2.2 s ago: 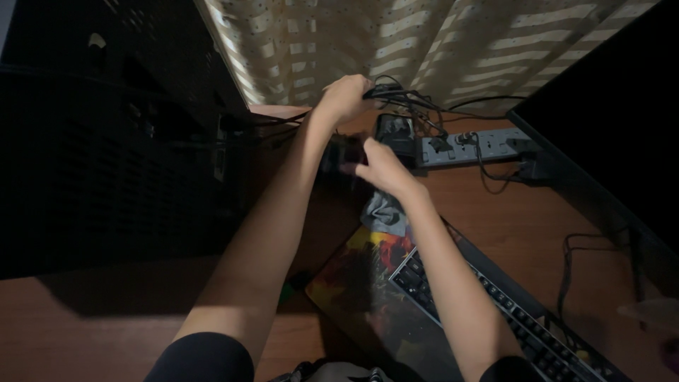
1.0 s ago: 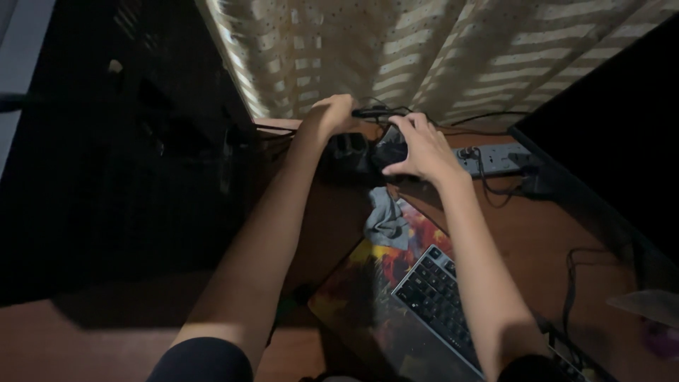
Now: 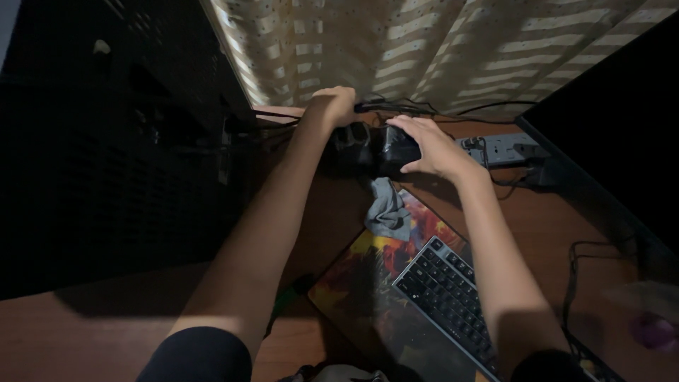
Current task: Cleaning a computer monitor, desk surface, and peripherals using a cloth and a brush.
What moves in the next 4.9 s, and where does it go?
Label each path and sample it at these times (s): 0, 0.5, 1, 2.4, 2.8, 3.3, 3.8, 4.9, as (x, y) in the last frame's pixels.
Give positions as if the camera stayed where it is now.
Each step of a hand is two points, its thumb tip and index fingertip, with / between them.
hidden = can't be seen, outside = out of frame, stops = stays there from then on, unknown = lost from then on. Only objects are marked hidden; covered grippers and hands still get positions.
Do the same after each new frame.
bundle of black cables: (386, 107) (388, 106) (379, 109) (391, 98) (395, 96) (399, 94) (398, 109) (383, 128)
left hand: (372, 120)/(353, 109) (356, 119)/(344, 114) (359, 118)/(354, 111) (343, 107)/(344, 98) (341, 104)/(343, 99) (338, 106)/(335, 103) (329, 115)/(327, 110) (343, 122)/(344, 117)
right hand: (404, 175)/(387, 122) (413, 124)/(416, 98) (379, 78)/(378, 110) (430, 87)/(443, 106) (445, 80)/(456, 86) (455, 101)/(479, 92) (443, 118)/(463, 107) (425, 137)/(428, 133)

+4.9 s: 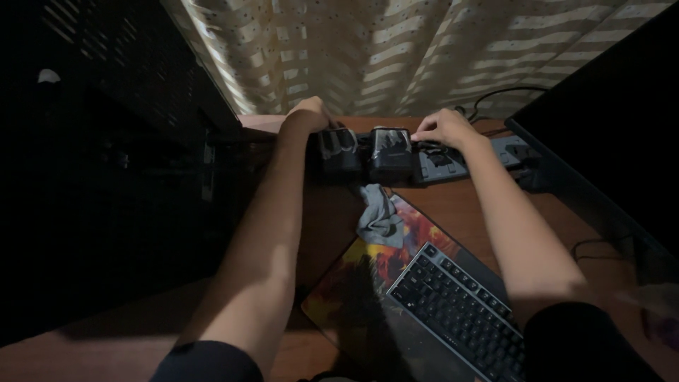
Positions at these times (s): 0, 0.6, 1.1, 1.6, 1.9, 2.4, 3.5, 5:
bundle of black cables: (371, 132) (383, 124) (386, 128) (418, 137) (423, 138) (426, 140) (438, 138) (423, 144)
left hand: (331, 127)/(332, 122) (348, 118)/(341, 109) (353, 123)/(347, 113) (420, 134)/(418, 132) (411, 136)/(421, 133) (413, 132)/(411, 131) (426, 133)/(432, 128) (418, 125)/(390, 135)
right hand: (414, 139)/(417, 135) (420, 125)/(421, 120) (420, 123)/(431, 127) (429, 127)/(429, 126) (439, 119)/(438, 124) (458, 119)/(457, 118) (475, 140)/(480, 141) (474, 131)/(467, 133)

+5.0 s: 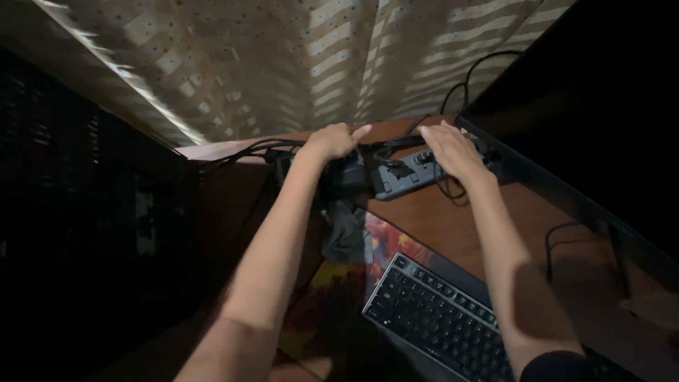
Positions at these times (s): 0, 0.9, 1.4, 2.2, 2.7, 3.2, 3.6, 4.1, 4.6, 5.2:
bundle of black cables: (380, 146) (366, 149) (367, 159) (363, 147) (365, 147) (364, 145) (358, 141) (349, 139) (340, 136) (349, 134)
left hand: (370, 127)/(347, 141) (317, 142)/(304, 137) (299, 129)/(290, 128) (316, 126)/(301, 127) (325, 128)/(309, 133) (328, 131)/(312, 135) (326, 128)/(315, 133) (323, 149)/(327, 136) (295, 153)/(318, 135) (324, 139)/(325, 133)
right hand: (427, 127)/(423, 129) (412, 152)/(412, 142) (386, 167)/(394, 158) (385, 161)/(385, 134) (415, 203)/(402, 159) (415, 198)/(409, 166) (406, 200)/(404, 168) (399, 195)/(398, 159) (380, 197)/(383, 168) (473, 191)/(494, 154)

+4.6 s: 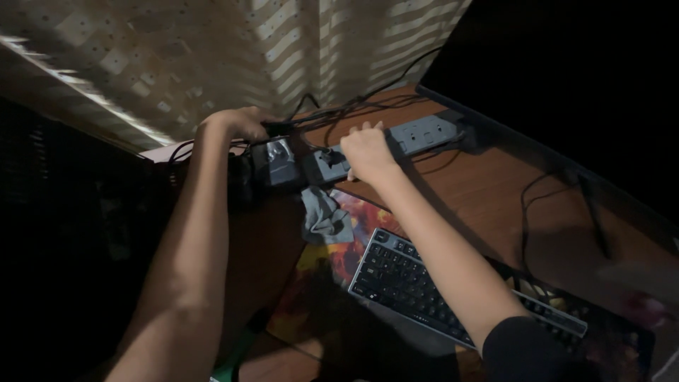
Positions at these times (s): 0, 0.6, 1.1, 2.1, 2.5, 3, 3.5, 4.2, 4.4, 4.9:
black power adapter brick: (477, 136) (477, 136) (477, 136) (480, 142) (480, 167) (466, 175) (473, 167) stops
left hand: (265, 145)/(287, 123) (293, 126)/(294, 121) (336, 137)/(325, 121) (372, 160)/(374, 140) (375, 158)/(377, 135) (375, 159)/(378, 134) (358, 163)/(367, 113) (359, 180)/(372, 137) (344, 221)/(347, 197) (316, 238)/(318, 213)
right hand: (356, 178)/(356, 148) (444, 160)/(461, 121) (443, 165)/(445, 135) (487, 153)/(484, 127) (483, 184)/(467, 151) (470, 176)/(448, 153) (437, 190)/(436, 145) (422, 171)/(429, 138) (435, 195)/(438, 165) (366, 216)/(366, 197)

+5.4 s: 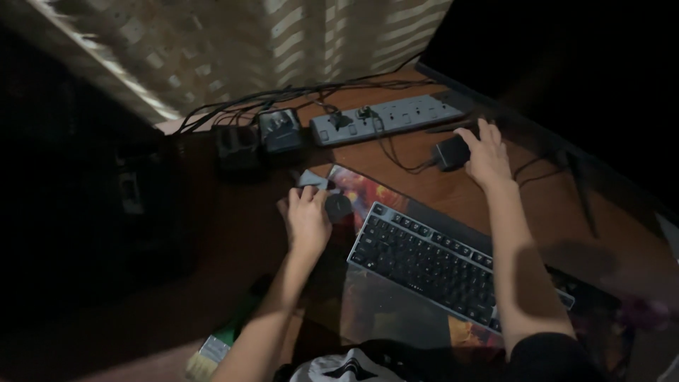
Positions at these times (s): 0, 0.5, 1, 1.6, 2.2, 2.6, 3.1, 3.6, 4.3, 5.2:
black power adapter brick: (460, 150) (431, 123) (419, 103) (419, 105) (427, 104) stops
gray cleaning cloth: (324, 196) (326, 195) (326, 194) (327, 192) (326, 189) (312, 189) (292, 193) (346, 155) (310, 201) (304, 218)
green-handled paintbrush: (221, 342) (221, 342) (221, 342) (221, 342) (221, 342) (221, 342) (221, 342) (221, 342) (240, 317) (239, 288)
left hand: (320, 210)/(327, 194) (326, 205)/(332, 192) (326, 200)/(331, 190) (326, 199)/(334, 187) (321, 195)/(326, 184) (305, 204)/(308, 190) (273, 227)/(269, 204) (254, 262)/(254, 242) (229, 317)/(228, 304) (239, 283)/(241, 272)
right hand: (471, 165)/(458, 131) (442, 140)/(429, 100) (425, 120)/(423, 81) (416, 126)/(428, 82) (366, 160)/(372, 121) (327, 200)/(328, 167) (305, 213)/(294, 193) (337, 169)/(337, 161) (319, 211)/(310, 200) (316, 228)/(310, 216)

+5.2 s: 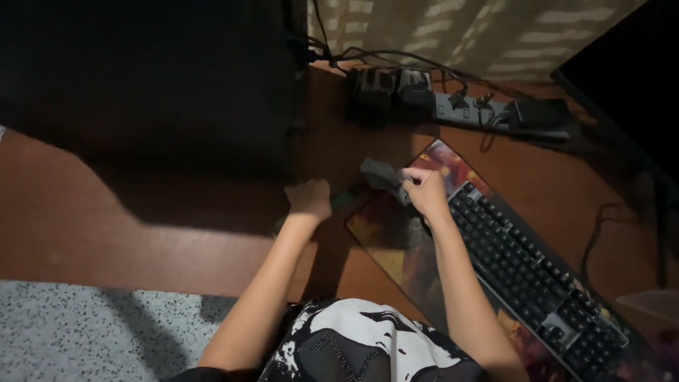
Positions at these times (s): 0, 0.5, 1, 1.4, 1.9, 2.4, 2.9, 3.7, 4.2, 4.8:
gray cleaning cloth: (385, 177) (387, 205) (388, 226) (391, 172) (420, 155) (393, 162) (388, 168) (393, 176) (398, 175) (380, 177)
green-handled paintbrush: (324, 206) (324, 204) (353, 183) (416, 183) (425, 181) (528, 151) (489, 146) (471, 143) (500, 148) (519, 147)
left hand: (320, 204)/(323, 197) (321, 208)/(319, 196) (355, 194)/(349, 181) (404, 205)/(399, 179) (416, 157)/(427, 151) (386, 148)/(394, 147) (387, 137)/(387, 149) (393, 153)/(396, 153) (398, 152)/(403, 150) (381, 152)/(384, 152)
right hand: (404, 182)/(401, 171) (406, 211)/(399, 198) (400, 228)/(398, 206) (414, 190)/(403, 188) (422, 174)/(423, 165) (523, 159)/(529, 154) (482, 155)/(486, 144) (467, 154)/(472, 144) (504, 155)/(508, 146) (509, 150)/(514, 143)

